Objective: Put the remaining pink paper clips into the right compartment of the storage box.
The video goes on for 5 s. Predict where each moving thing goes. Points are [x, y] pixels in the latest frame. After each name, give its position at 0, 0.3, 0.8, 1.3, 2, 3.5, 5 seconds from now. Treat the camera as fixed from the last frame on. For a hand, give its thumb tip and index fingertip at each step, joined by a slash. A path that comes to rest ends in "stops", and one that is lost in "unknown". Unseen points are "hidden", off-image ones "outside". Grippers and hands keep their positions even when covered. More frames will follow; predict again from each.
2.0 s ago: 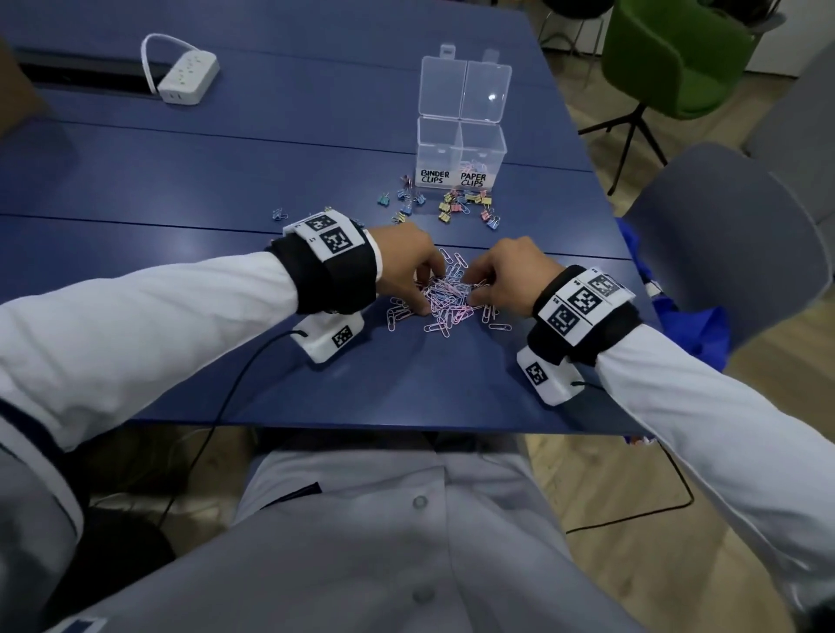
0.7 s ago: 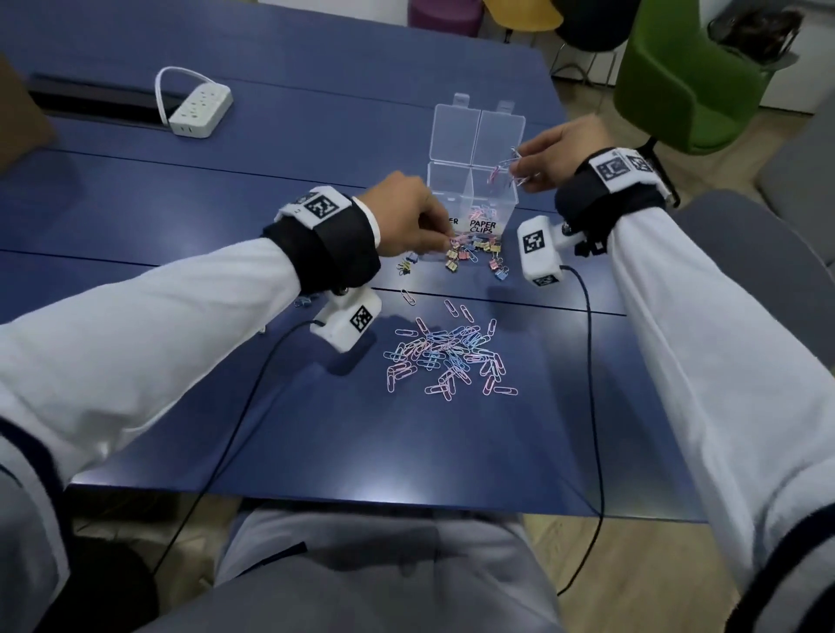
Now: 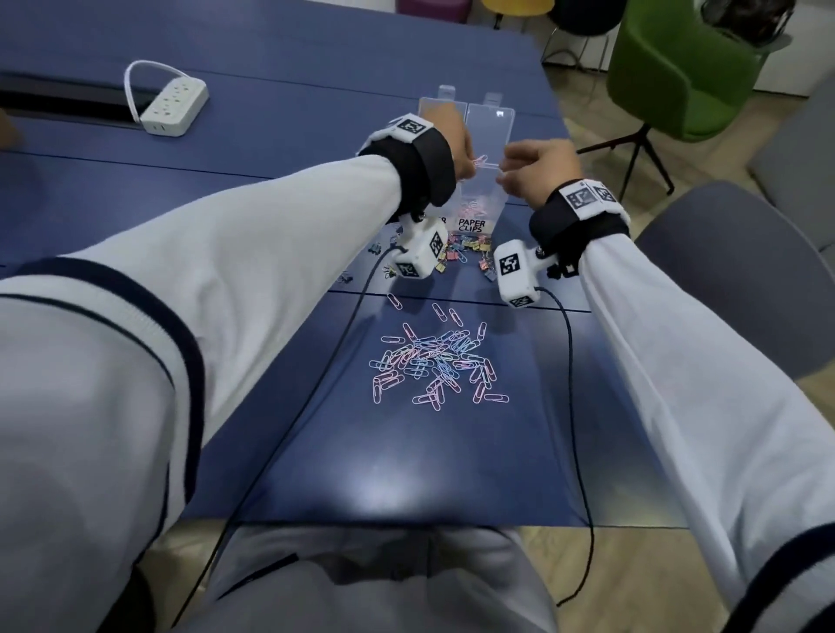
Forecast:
pile of pink and blue paper clips: [434, 360] [434, 360] [434, 360] [434, 360] [451, 372] [468, 391] [412, 356]
left hand: [475, 174]/[468, 174] [490, 165]/[485, 172] [410, 302]/[420, 291] [416, 307]/[444, 291] [446, 358]/[456, 347] [474, 412]/[500, 401] [462, 345]/[469, 341]
right hand: [496, 184]/[501, 162] [515, 208]/[520, 175] [494, 333]/[483, 314] [500, 328]/[484, 304] [512, 304]/[486, 308] [573, 333]/[538, 328] [554, 321]/[522, 326]

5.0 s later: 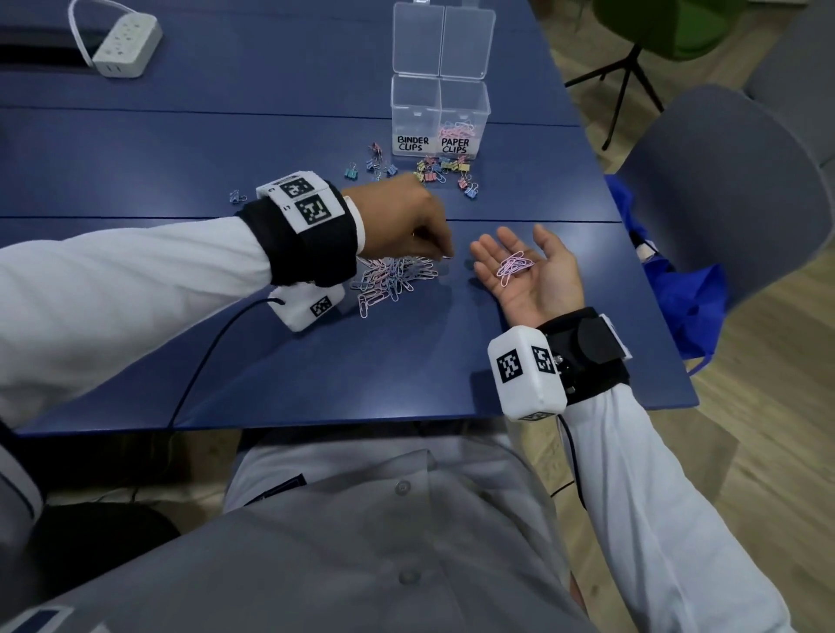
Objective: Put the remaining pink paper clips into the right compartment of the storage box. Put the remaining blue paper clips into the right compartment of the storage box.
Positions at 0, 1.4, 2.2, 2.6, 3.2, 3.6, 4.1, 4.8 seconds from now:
bunch of pink paper clips: [513, 266] [472, 78] [465, 134] stops
left hand: [442, 255]/[450, 252] [372, 297]/[396, 244] [369, 300]/[394, 247] [367, 300]/[385, 255] [404, 215]/[410, 186] [405, 194]/[422, 176] [367, 278]/[379, 245] [391, 288]/[373, 268]
right hand: [532, 226]/[501, 232] [462, 48]/[454, 67] [469, 116]/[447, 104] [462, 108]/[449, 84] [454, 195]/[437, 183] [463, 226]/[449, 216] [408, 266]/[413, 237] [416, 256]/[411, 246]

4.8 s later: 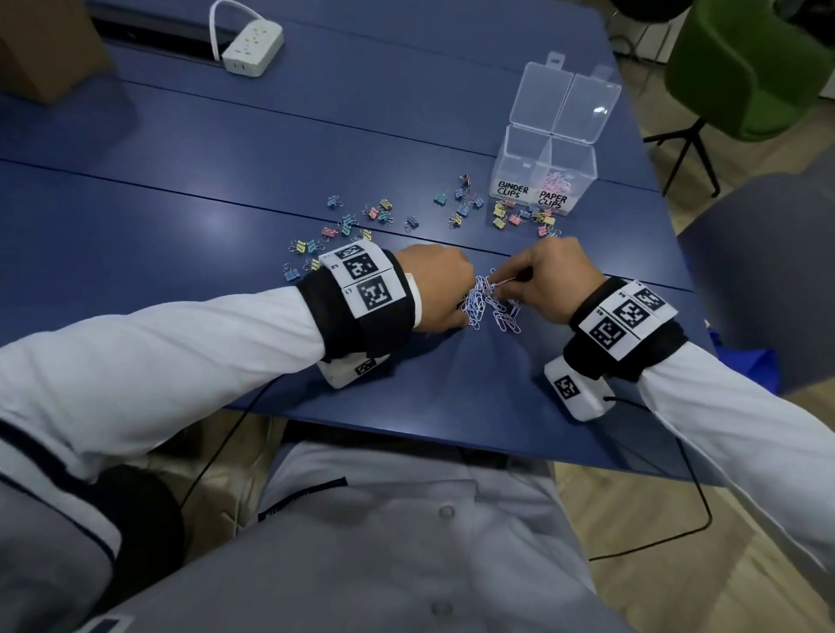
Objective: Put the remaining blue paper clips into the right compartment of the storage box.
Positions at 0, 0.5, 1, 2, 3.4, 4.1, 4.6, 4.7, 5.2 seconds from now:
left hand: [469, 314]/[452, 291] [476, 286]/[485, 286] [498, 251]/[500, 251] [572, 160]/[568, 158] [479, 305]/[486, 281] [465, 307]/[489, 281] [488, 278]/[485, 279] [492, 274]/[488, 273] [572, 148]/[566, 148]
right hand: [498, 288]/[493, 277] [536, 198]/[538, 189] [564, 145]/[569, 138] [517, 279]/[514, 245] [526, 237]/[525, 228] [566, 138]/[573, 135] [529, 295]/[529, 271] [517, 312]/[521, 276] [513, 304]/[508, 291]

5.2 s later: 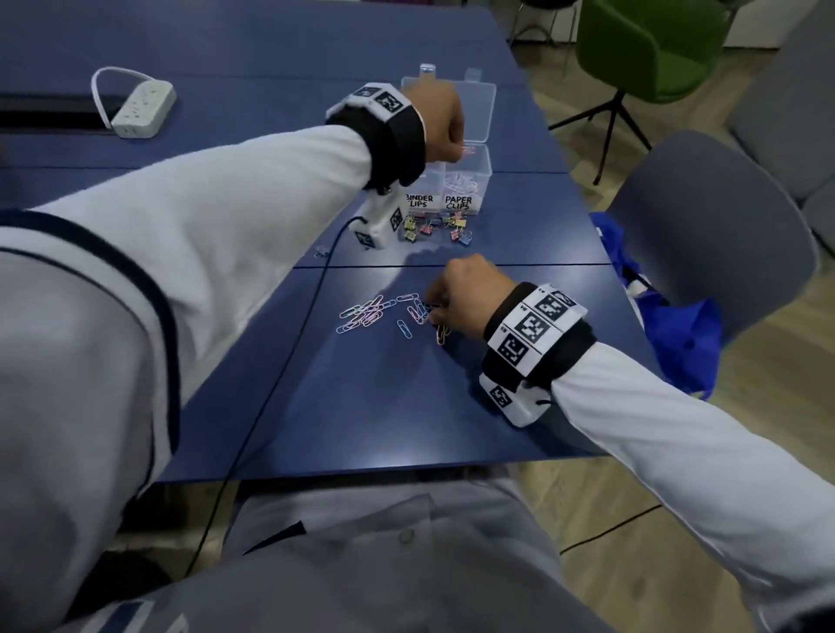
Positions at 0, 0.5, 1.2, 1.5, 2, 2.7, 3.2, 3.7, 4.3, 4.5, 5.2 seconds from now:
pile of pink and blue paper clips: [389, 315] [389, 315] [389, 315] [389, 315] [389, 315] [389, 315] [371, 321] [391, 319] stops
small bunch of pink and blue paper clips: hidden hidden hidden hidden hidden hidden hidden hidden [445, 277] [451, 300] [467, 309]
left hand: [456, 152]/[452, 154] [457, 135]/[451, 142] [376, 323]/[365, 303] [370, 304]/[364, 298] [402, 205]/[399, 208] [431, 179]/[436, 168] [352, 334]/[363, 302] [370, 303]/[368, 303] [439, 277]/[430, 274] [443, 246]/[431, 246] [409, 290]/[416, 280]
right hand: [430, 315]/[425, 303] [424, 319]/[427, 310] [418, 336]/[413, 311] [423, 308]/[409, 310] [421, 321]/[422, 300] [441, 349]/[445, 324] [393, 303]/[397, 291] [480, 260]/[432, 274] [473, 271]/[428, 275] [474, 278]/[436, 274] [485, 281]/[452, 273]

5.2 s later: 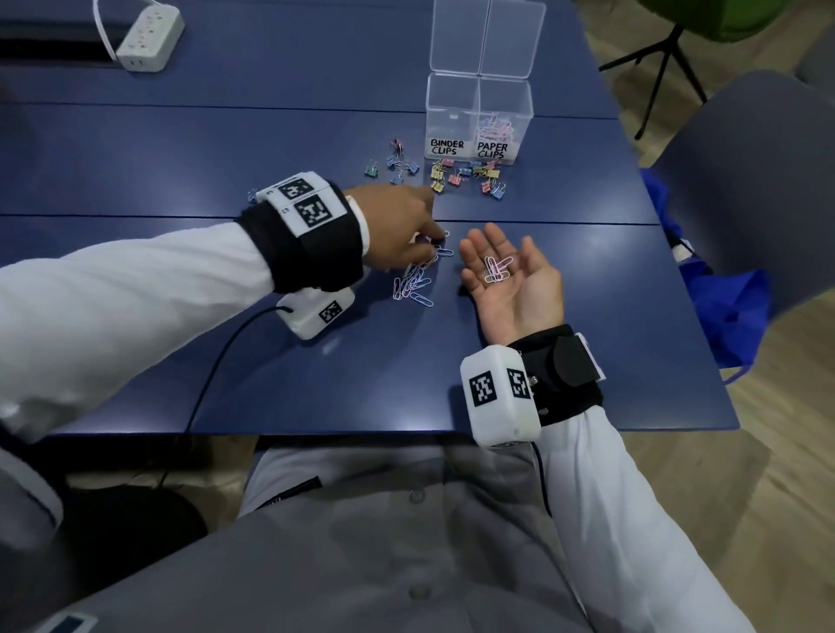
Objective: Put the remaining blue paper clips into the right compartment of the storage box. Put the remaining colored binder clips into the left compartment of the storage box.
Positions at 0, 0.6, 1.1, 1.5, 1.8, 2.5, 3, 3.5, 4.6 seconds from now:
small bunch of pink and blue paper clips: [497, 269] [495, 266] [490, 267] [476, 254] [508, 180] hidden hidden hidden hidden
left hand: [435, 246]/[442, 236] [432, 281]/[439, 253] [443, 230]/[442, 226] [483, 211]/[480, 204] [430, 264]/[439, 228] [392, 295]/[432, 264] [413, 261]/[421, 261] [452, 169]/[460, 167] [408, 298]/[389, 255]
right hand: [519, 238]/[483, 229] [516, 224]/[475, 228] [501, 221]/[467, 232] [500, 216]/[463, 220] [504, 168]/[500, 166] [489, 83]/[490, 88] [483, 207]/[464, 200] [481, 267]/[467, 258] [414, 278]/[418, 254]

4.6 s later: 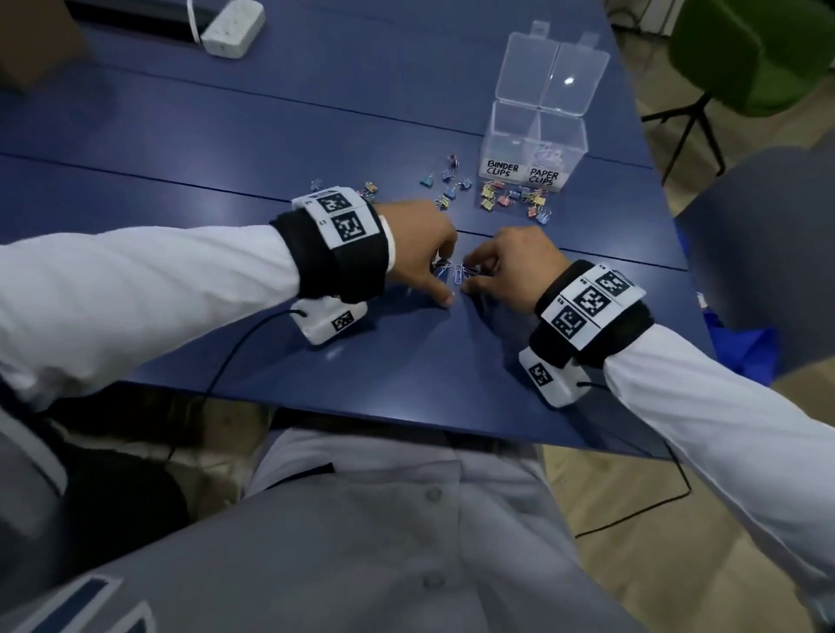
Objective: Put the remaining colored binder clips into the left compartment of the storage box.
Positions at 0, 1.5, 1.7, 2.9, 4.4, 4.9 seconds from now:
pile of pink and blue paper clips: [455, 273] [536, 251] [511, 262] [514, 255] [548, 152] [548, 152]
left hand: [454, 302]/[438, 259] [459, 227]/[446, 224] [517, 216]/[507, 209] [515, 223]/[514, 218] [473, 191]/[469, 177] [464, 177]/[453, 167]
right hand: [460, 284]/[464, 263] [524, 240]/[506, 240] [519, 245]/[499, 237] [532, 220]/[497, 234] [582, 110]/[556, 107] [616, 99]/[582, 57]

